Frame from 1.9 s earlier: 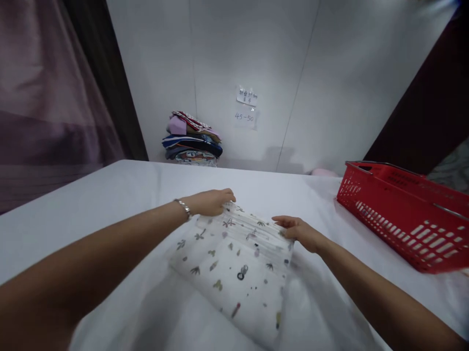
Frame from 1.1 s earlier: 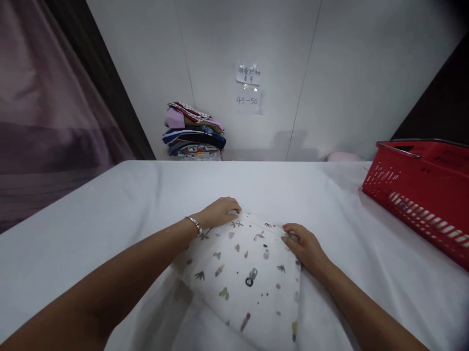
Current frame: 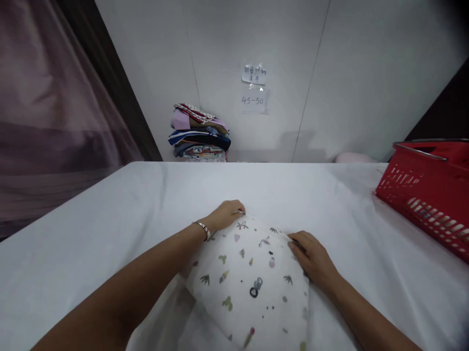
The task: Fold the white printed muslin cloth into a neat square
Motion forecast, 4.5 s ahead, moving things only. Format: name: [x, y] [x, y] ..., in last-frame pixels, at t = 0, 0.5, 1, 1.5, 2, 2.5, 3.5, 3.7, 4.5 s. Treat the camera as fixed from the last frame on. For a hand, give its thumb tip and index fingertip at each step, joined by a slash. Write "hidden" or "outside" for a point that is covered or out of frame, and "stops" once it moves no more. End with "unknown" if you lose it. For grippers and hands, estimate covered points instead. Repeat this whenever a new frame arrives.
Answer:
white printed muslin cloth: [250, 279] [250, 279] [249, 276] [250, 280] [251, 274] [254, 273] [246, 270] [248, 267] [235, 266]
left hand: [242, 214]/[244, 215] [239, 210]/[240, 209] [245, 238]/[242, 217] [246, 238]/[241, 217] [245, 231]/[240, 211] [244, 230]/[240, 211] [215, 235]/[208, 227] [212, 240]/[204, 240] [206, 227]/[201, 212]
right hand: [292, 243]/[285, 240] [293, 241]/[289, 242] [293, 241]/[289, 242] [261, 256]/[256, 226] [253, 252]/[255, 226] unknown

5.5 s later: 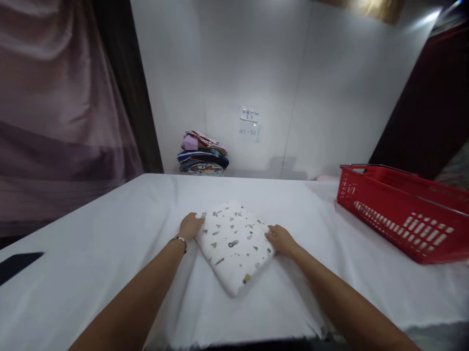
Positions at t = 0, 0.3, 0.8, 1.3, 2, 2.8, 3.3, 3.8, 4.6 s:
right hand: [269, 235]/[268, 233] [261, 247]/[261, 250] [269, 244]/[265, 247] [277, 257]/[275, 257] [272, 258]/[273, 258] [275, 262]/[276, 262] [276, 261]/[277, 261] [273, 248]/[273, 252] [265, 248]/[264, 237]

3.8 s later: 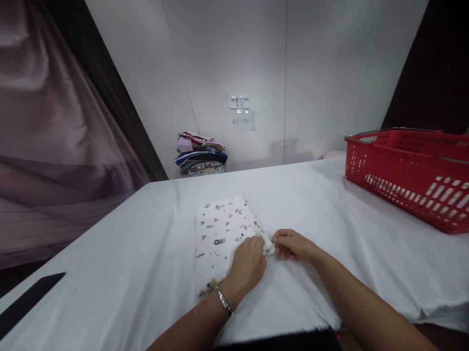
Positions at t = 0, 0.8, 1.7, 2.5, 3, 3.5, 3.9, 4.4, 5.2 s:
left hand: [259, 257]/[264, 251] [253, 239]/[253, 234] [235, 201]/[239, 196] [242, 197]/[240, 197] [240, 199]/[244, 193] [236, 200]/[247, 198] [237, 201]/[246, 202] [237, 199]/[244, 200] [239, 199]/[244, 199]
right hand: [272, 240]/[274, 244] [265, 242]/[264, 229] [265, 243]/[261, 231] stops

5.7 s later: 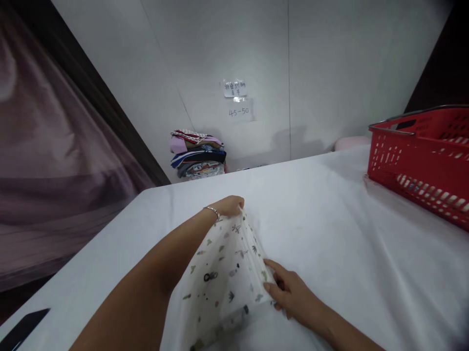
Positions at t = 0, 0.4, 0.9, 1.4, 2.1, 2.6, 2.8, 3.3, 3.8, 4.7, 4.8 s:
left hand: [236, 212]/[242, 210] [238, 213]/[245, 207] [240, 211]/[241, 203] [247, 218]/[244, 207] [247, 217]/[244, 208] [248, 231]/[244, 218] [241, 228]/[237, 215] [217, 226]/[211, 218] [247, 226]/[243, 212] [227, 237]/[222, 222] [214, 238]/[206, 224]

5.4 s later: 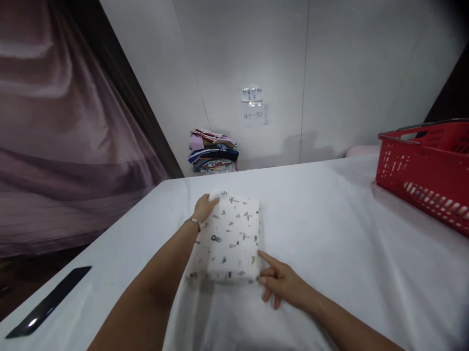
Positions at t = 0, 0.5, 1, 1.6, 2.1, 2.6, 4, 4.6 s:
left hand: [218, 201]/[213, 200] [229, 222]/[226, 216] [243, 278]/[247, 261] [248, 278]/[252, 269] [247, 282]/[252, 265] [243, 274]/[247, 262] [242, 273]/[246, 262] [243, 272]/[247, 266]
right hand: [263, 277]/[260, 251] [263, 286]/[260, 256] [267, 277]/[263, 259] [267, 280]/[261, 261] [268, 280]/[260, 260] [261, 284]/[257, 275] [247, 276]/[244, 274] [250, 278]/[247, 277]

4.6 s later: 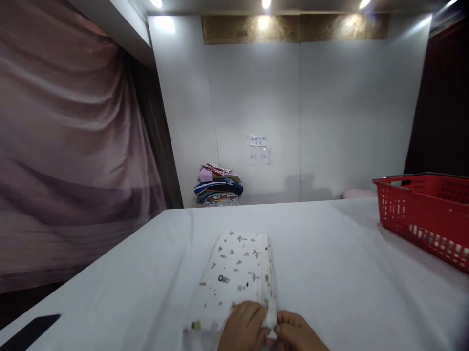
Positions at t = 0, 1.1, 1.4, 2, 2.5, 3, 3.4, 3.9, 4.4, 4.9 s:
left hand: [265, 323]/[268, 316] [271, 345]/[273, 323] [260, 327]/[261, 312] [197, 339]/[199, 307] [189, 326]/[194, 313] [183, 322]/[191, 309] outside/[259, 316] [254, 337]/[267, 311] [250, 343]/[268, 313] [252, 344]/[268, 315]
right hand: [273, 333]/[269, 332] [267, 316]/[270, 332] [268, 318]/[270, 333] [271, 322]/[274, 339] [268, 333]/[272, 347] [263, 333]/[265, 344] [263, 329]/[263, 341] [265, 319]/[265, 339] [270, 258]/[266, 265] [270, 236]/[267, 243]

